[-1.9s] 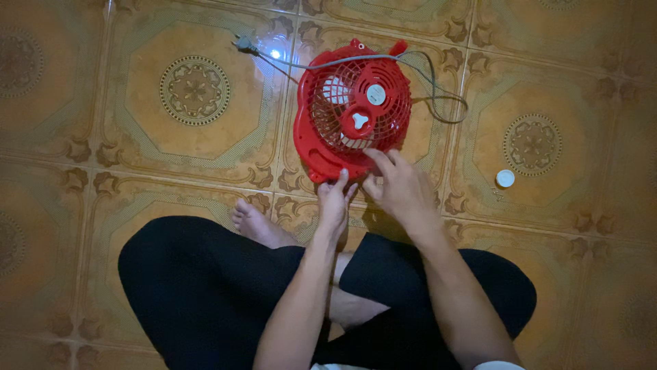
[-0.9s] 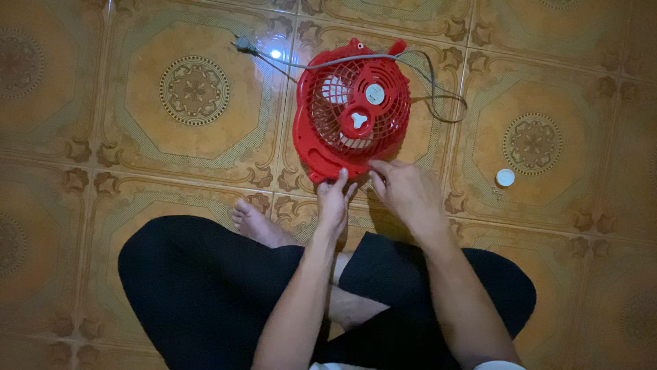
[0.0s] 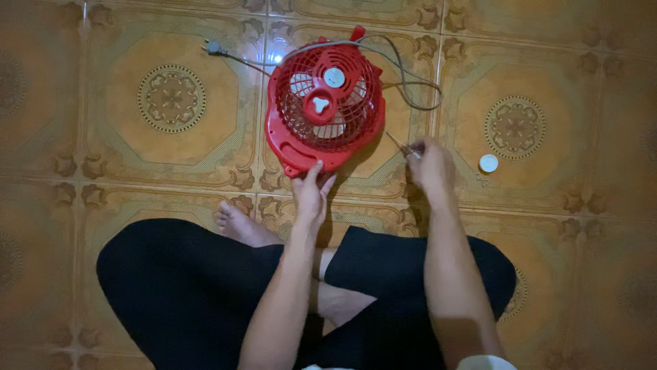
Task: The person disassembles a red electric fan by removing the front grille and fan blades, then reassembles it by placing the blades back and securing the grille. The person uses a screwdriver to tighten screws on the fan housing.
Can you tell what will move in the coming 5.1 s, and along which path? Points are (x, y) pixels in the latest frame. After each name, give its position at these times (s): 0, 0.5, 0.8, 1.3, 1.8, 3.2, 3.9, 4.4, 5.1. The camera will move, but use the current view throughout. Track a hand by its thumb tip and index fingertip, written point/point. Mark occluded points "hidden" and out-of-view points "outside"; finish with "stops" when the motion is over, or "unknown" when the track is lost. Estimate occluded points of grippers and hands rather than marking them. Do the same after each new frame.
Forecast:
red fan body with rear cage, white blades and cord: (324, 105) (325, 111) (316, 103) (345, 85) (396, 118) (397, 121) (398, 118) (397, 118) (408, 118)
red bird-face front cover with white grille: hidden hidden hidden (312, 89) (367, 95) (393, 115) (394, 113) (391, 114) (377, 103)
dark-handled screwdriver: (409, 156) (403, 169) stops
left hand: (318, 164)/(308, 154) (315, 166)/(304, 152) (314, 163)/(296, 158) (325, 164)/(304, 153) (337, 159)/(331, 138) (363, 198)/(331, 134) (353, 170)/(322, 130) (369, 187)/(358, 150) (359, 176)/(337, 145)
right hand: (412, 157)/(415, 146) (341, 177)/(344, 160) (334, 179)/(334, 165) (332, 169)/(328, 170) (343, 161)/(331, 155) (357, 159)/(341, 150) (356, 158)/(338, 151) (352, 164)/(341, 153) (363, 173)/(360, 166)

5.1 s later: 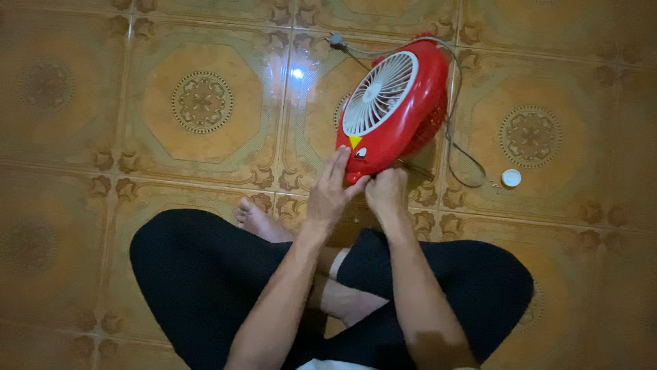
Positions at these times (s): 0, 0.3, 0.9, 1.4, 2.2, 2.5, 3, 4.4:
red fan body with rear cage, white blades and cord: (419, 121) (415, 125) (377, 106) (356, 110) stops
red bird-face front cover with white grille: (388, 105) (390, 104) (342, 94) hidden hidden hidden hidden hidden
small metal screw: hidden hidden hidden hidden hidden (365, 162) (434, 166) hidden
left hand: (367, 178)/(346, 146) (356, 170)/(341, 144) (312, 159)/(309, 148) (307, 164)/(317, 166) (314, 167)/(303, 166) (358, 163)/(359, 148) (432, 168)/(430, 163) (491, 181)/(494, 171)
right hand: (372, 175)/(369, 168) (365, 173)/(365, 163) (346, 167)/(354, 163) (346, 162)/(349, 154) (358, 158)/(366, 140) (371, 161)/(382, 137) (436, 162)/(449, 145) (524, 173)/(526, 171)

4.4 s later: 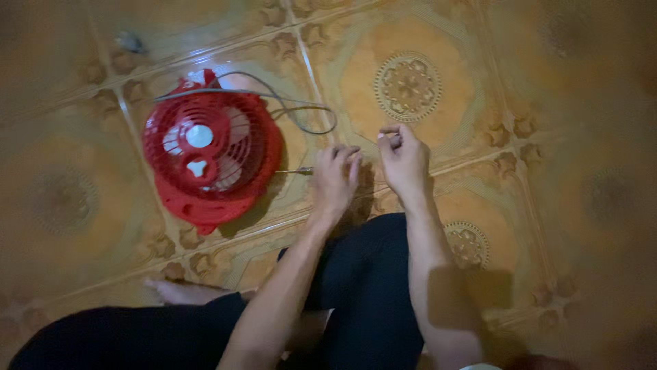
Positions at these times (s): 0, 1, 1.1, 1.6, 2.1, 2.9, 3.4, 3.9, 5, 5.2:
red fan body with rear cage, white blades and cord: (212, 152) (244, 170) (253, 181) (251, 196) (243, 194) (246, 190) (244, 184) (246, 179) (227, 185) (224, 186)
red bird-face front cover with white grille: hidden hidden hidden hidden hidden hidden (98, 259) (96, 255) (153, 227) (147, 235)
left hand: (359, 157)/(356, 147) (219, 204)/(199, 186) (230, 217)/(202, 202) (207, 209)/(210, 208) (202, 209)/(203, 206) (217, 211)/(213, 200) (214, 210)/(210, 194) (221, 206)/(237, 196) (216, 207)/(228, 195) (209, 211)/(212, 201)
right hand: (381, 136)/(384, 132) (295, 149)/(294, 144) (299, 149)/(299, 147) (291, 157)/(295, 162) (282, 166)/(292, 166) (231, 226)/(223, 201) (233, 227)/(224, 207) (236, 217)/(236, 194) (239, 211)/(242, 188) (236, 211)/(241, 188)

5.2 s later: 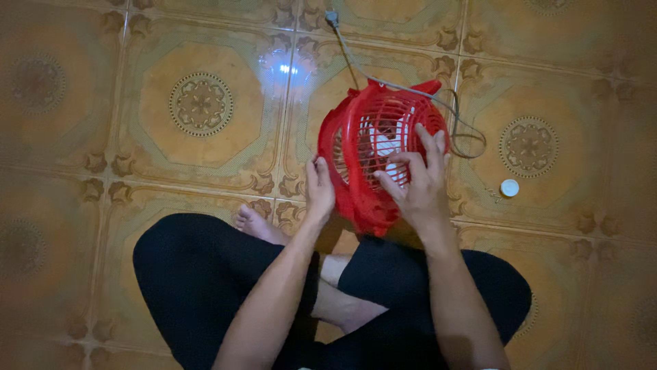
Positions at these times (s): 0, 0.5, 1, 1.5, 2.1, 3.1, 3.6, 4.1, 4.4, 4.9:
red fan body with rear cage, white blades and cord: (394, 149) (400, 150) (402, 134) (406, 116) (408, 106) (387, 98) (385, 91) (384, 66) (388, 77) (388, 77)
red bird-face front cover with white grille: (333, 156) (375, 197) stops
left hand: (321, 159)/(319, 152) (355, 173)/(355, 174) (369, 162)/(368, 157) (358, 118)/(366, 122) (331, 109)/(354, 115) (306, 124)/(308, 101) (303, 116)/(302, 91) (329, 125)/(326, 109) (335, 133)/(329, 119) (316, 129)/(303, 125)
right hand: (378, 175)/(397, 158) (384, 177)/(403, 159) (370, 204)/(405, 140) (412, 189)/(423, 141) (439, 142)/(445, 130) (429, 131)/(444, 108) (425, 132)/(437, 112) (409, 135)/(419, 114) (396, 138)/(407, 128) (390, 147)/(400, 136)

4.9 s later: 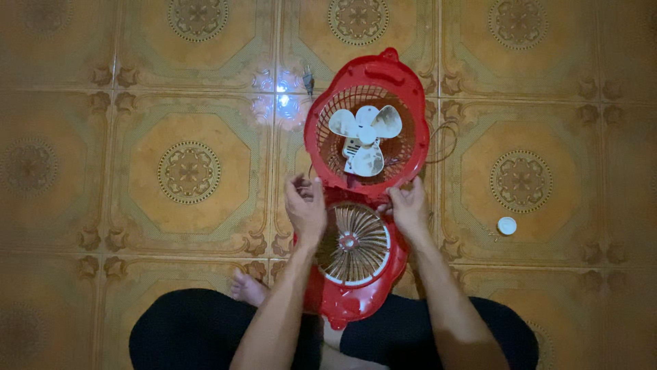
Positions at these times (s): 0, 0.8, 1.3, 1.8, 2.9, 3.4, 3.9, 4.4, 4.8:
red bird-face front cover with white grille: (350, 251) (353, 265) (355, 267) (372, 284) (391, 230) (396, 220) (446, 254) (459, 255) (438, 252)
left hand: (316, 180)/(304, 176) (308, 220)/(301, 210) (298, 217)/(293, 209) (293, 231)/(293, 217) (323, 210)/(289, 180) (334, 221)/(321, 199) (417, 299)/(413, 250) (374, 242)/(348, 212) (341, 226)/(340, 211)
right hand: (390, 186)/(399, 174) (391, 214)/(395, 191) (403, 218)/(395, 201) (423, 206)/(418, 210) (417, 200)/(411, 201) (414, 202)/(422, 190) (421, 213)/(398, 202) (428, 221)/(406, 210) (428, 216)/(409, 206)

